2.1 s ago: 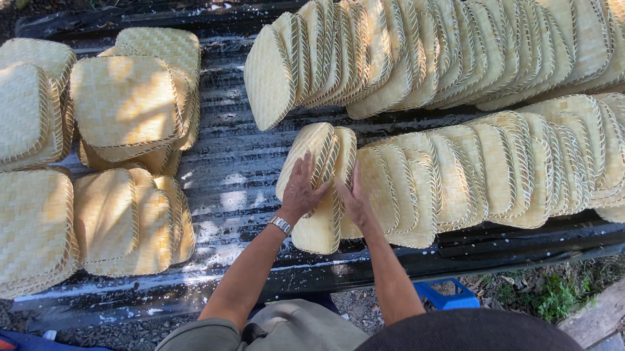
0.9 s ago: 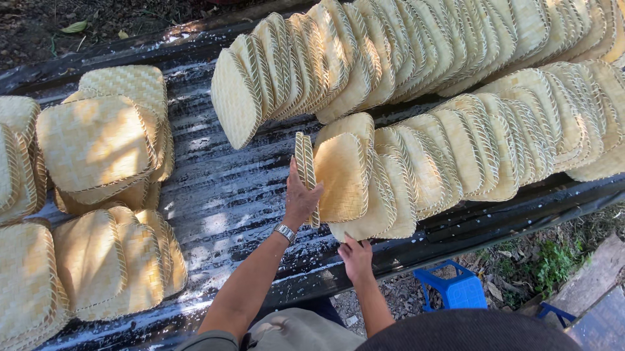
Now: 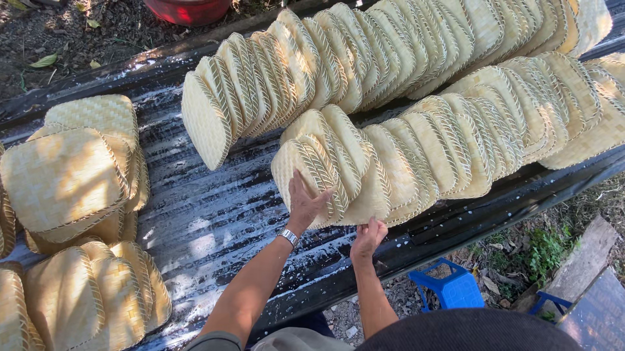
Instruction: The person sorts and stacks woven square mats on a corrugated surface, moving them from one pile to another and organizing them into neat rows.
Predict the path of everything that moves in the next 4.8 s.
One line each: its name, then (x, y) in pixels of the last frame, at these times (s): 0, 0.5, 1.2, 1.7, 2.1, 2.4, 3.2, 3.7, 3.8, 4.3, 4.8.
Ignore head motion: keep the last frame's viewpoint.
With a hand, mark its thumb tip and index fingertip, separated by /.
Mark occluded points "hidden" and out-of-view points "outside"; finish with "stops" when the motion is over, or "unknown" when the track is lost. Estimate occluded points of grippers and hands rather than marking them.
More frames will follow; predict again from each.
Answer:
small bunch of woven mats: (305, 179) (308, 179) (283, 197) (243, 219) (199, 240) (199, 240) hidden hidden hidden hidden hidden
bunch of overlapping woven mats: (402, 168) (387, 139) (374, 149) stops
stack of large woven mats: (12, 312) (12, 312) (12, 312) (12, 312) (12, 312) (12, 312) (31, 315) (27, 325) (36, 331) (72, 336) (58, 335)
left hand: (334, 195)/(294, 172) (332, 196)/(321, 169) (304, 208)/(304, 194) (271, 222)/(255, 212) (130, 305)/(114, 307) outside outside outside outside outside outside
right hand: (376, 218)/(377, 221) (411, 191)/(398, 178) (323, 238)/(336, 227) (275, 236)/(277, 224) (195, 275)/(203, 262) (125, 288)/(134, 269) (11, 310)/(25, 293) (19, 314)/(33, 308) (35, 325)/(42, 318) (75, 322)/(83, 316) (84, 309)/(84, 303)

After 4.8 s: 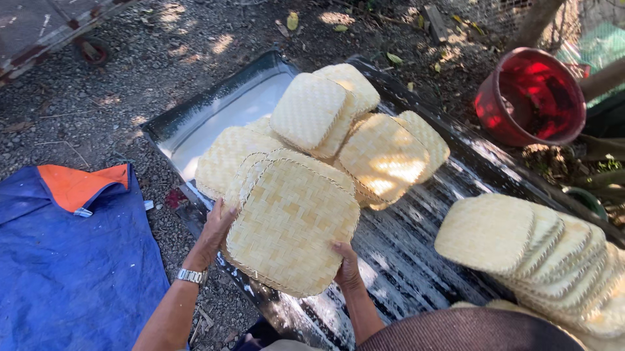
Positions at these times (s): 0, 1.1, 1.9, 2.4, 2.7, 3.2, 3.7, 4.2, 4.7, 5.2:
stack of large woven mats: (291, 224) (450, 336) (432, 321) (423, 321) (419, 317) (422, 280) stops
stack of pale woven mats: (310, 111) (310, 111) (310, 111) (310, 111) (310, 111) (310, 111) (307, 110) (306, 104) (409, 161) (472, 199)
left hand: (237, 209)/(223, 199) (411, 312)/(406, 291) (410, 308)/(424, 306) outside/(418, 306) (417, 344)/(403, 297) (284, 265)/(272, 244) (205, 270)/(189, 266) (218, 246)/(208, 239) (237, 254)/(233, 249) (255, 282)/(250, 276)
right hand: (336, 247)/(324, 232) outside outside (470, 309)/(490, 307) (457, 278)/(476, 271) (326, 139)/(357, 129) (319, 129)/(359, 122) (317, 119)/(332, 113) (426, 184)/(447, 175) (486, 201)/(500, 200)

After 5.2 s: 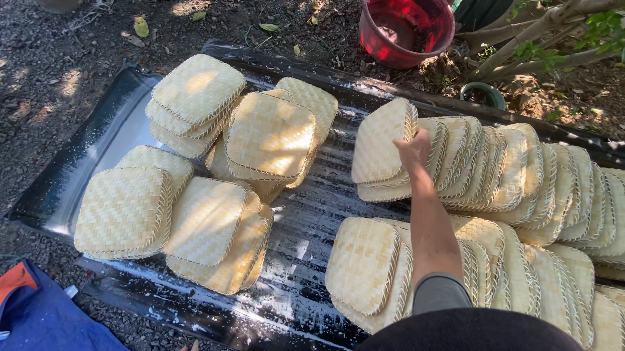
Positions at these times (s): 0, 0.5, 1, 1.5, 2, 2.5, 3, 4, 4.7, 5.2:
stack of pale woven mats: (384, 144) (369, 150) (361, 146) stops
stack of yellowish woven mats: (270, 135) (270, 135) (270, 135) (268, 129) (258, 122) (257, 118) (265, 129) (305, 280) (304, 271) (308, 264)
left hand: (210, 329)/(205, 325) (209, 334)/(205, 334) (206, 280)/(193, 270) (229, 145)/(214, 142) (224, 146)/(229, 146) (226, 144)/(221, 140) (240, 154)/(234, 154) (284, 280)/(284, 278) (291, 284)/(304, 272) (290, 285)/(280, 268)
right hand: (396, 140)/(408, 134) (372, 157)/(388, 138) (308, 159)/(316, 158) (294, 145)/(298, 141) (282, 140)/(283, 134) (288, 120)/(285, 124) (309, 122)/(305, 128) (320, 296)/(354, 275) (340, 315)/(358, 303) (338, 260)/(351, 244)

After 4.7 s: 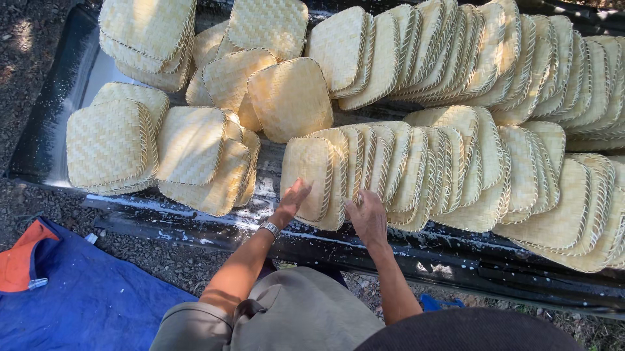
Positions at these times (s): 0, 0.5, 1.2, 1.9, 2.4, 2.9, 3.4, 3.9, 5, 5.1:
stack of yellowish woven mats: (309, 178) (311, 170) (319, 163) stops
golden woven square mat: (290, 99) (290, 99) (296, 93) (345, 47) (366, 51) stops
stack of woven square mats: (108, 145) (108, 145) (108, 145) (108, 145) (108, 145) (108, 145) (129, 150) (122, 146) (317, 131) (345, 130)
left hand: (299, 196)/(309, 183) (298, 195)/(286, 182) (301, 186)/(283, 167) (307, 191)/(289, 174) (194, 178)/(165, 179) (109, 179)/(96, 196) (134, 181)/(133, 185) (136, 183)/(141, 186) (287, 159)/(279, 144) (309, 161)/(295, 143)
right hand: (347, 201)/(362, 191) (338, 156)/(349, 139) (324, 93)/(328, 90) (365, 29)/(378, 31) (266, 144)/(272, 128) (191, 125)/(198, 106) (168, 102)/(178, 93) (174, 108)/(170, 102) (382, 153)/(380, 134) (373, 163)/(394, 140)

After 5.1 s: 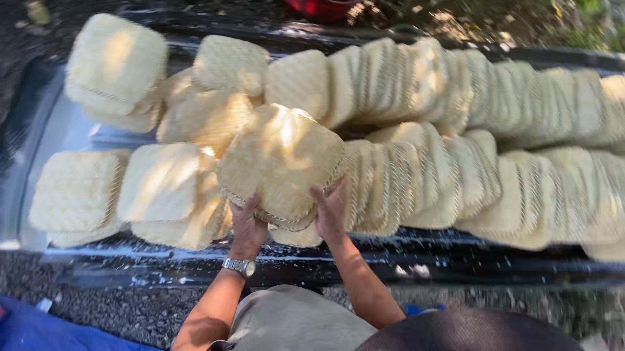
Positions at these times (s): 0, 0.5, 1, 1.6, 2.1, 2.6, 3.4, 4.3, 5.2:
stack of woven square mats: (283, 164) (396, 181) (580, 267) (546, 292) (540, 283) (486, 248) (495, 242) stops
stack of checker-weave mats: (76, 193) (76, 193) (76, 193) (76, 193) (76, 193) (76, 193) (76, 193) (76, 193) (126, 206)
left hand: (256, 195)/(243, 179) (341, 204)/(350, 197) (407, 235)/(408, 234) (351, 229)/(352, 229) (315, 234)/(317, 235) (306, 231)/(308, 230) (255, 235)/(257, 235) (146, 227)/(137, 245) (104, 238)/(119, 242)
right hand: (316, 192)/(339, 168) (427, 212)/(460, 195) (608, 296)/outside (566, 309)/(591, 258) (571, 299)/(549, 257) (530, 246)/(524, 216) (413, 245)/(424, 227) (213, 187)/(223, 163) (124, 172)/(142, 165)

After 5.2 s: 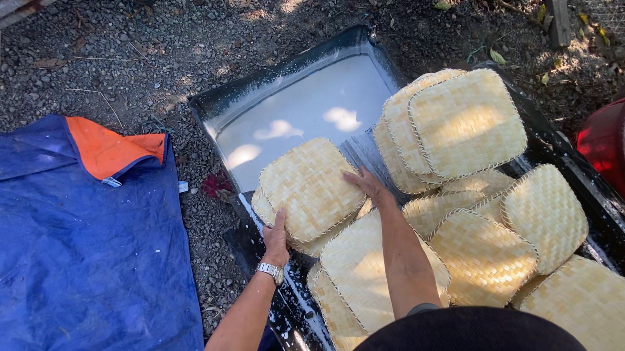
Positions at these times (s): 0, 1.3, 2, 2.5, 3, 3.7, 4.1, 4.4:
stack of checker-weave mats: (310, 189) (291, 191) (342, 212) outside outside outside outside outside
left hand: (282, 211)/(279, 213) (251, 226)/(272, 214) (281, 240)/(299, 222) outside/(451, 343) outside outside outside outside
right hand: (345, 175)/(352, 172) (334, 182)/(330, 159) (410, 264)/(416, 209) outside outside outside outside outside

